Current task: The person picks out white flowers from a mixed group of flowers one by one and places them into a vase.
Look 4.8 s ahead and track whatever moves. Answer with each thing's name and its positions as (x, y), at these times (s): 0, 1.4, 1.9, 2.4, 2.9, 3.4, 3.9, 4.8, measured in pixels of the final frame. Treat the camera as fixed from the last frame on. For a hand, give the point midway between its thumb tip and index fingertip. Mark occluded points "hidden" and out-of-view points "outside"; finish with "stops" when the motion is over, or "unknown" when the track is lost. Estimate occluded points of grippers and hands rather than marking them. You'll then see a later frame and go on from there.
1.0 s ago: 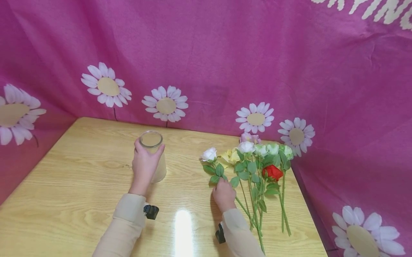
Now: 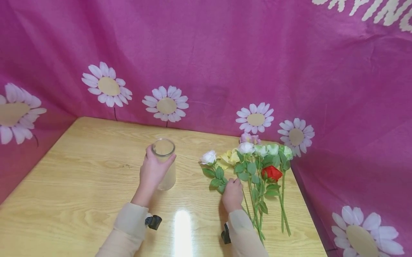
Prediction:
clear glass vase: (165, 165) (174, 172) stops
white rose with leafy stem: (220, 178) (221, 149) (218, 130) (210, 104) (205, 93) (198, 93) (187, 115) (176, 133)
left hand: (168, 149) (179, 155) stops
right hand: (231, 185) (228, 165) (223, 148) (215, 124) (206, 110) (198, 113) (189, 132) (192, 144)

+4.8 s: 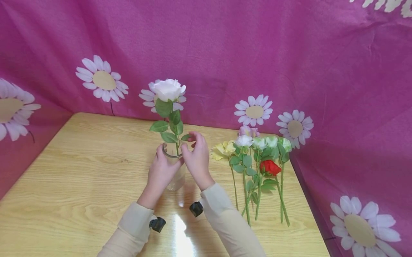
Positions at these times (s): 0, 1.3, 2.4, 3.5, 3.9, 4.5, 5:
right hand: (190, 138) (215, 144) (233, 154) (246, 170) (246, 175) stops

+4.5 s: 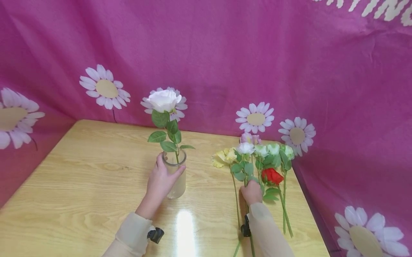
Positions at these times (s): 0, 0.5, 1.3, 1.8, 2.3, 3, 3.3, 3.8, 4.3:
white rose with leafy stem: (246, 175) (246, 175) (249, 157) (246, 142) (239, 131) (219, 116) (209, 108) (196, 94) (179, 74)
right hand: (246, 186) (247, 184) (251, 165) (247, 151) (240, 141) (220, 129) (212, 123) (200, 113) (186, 99)

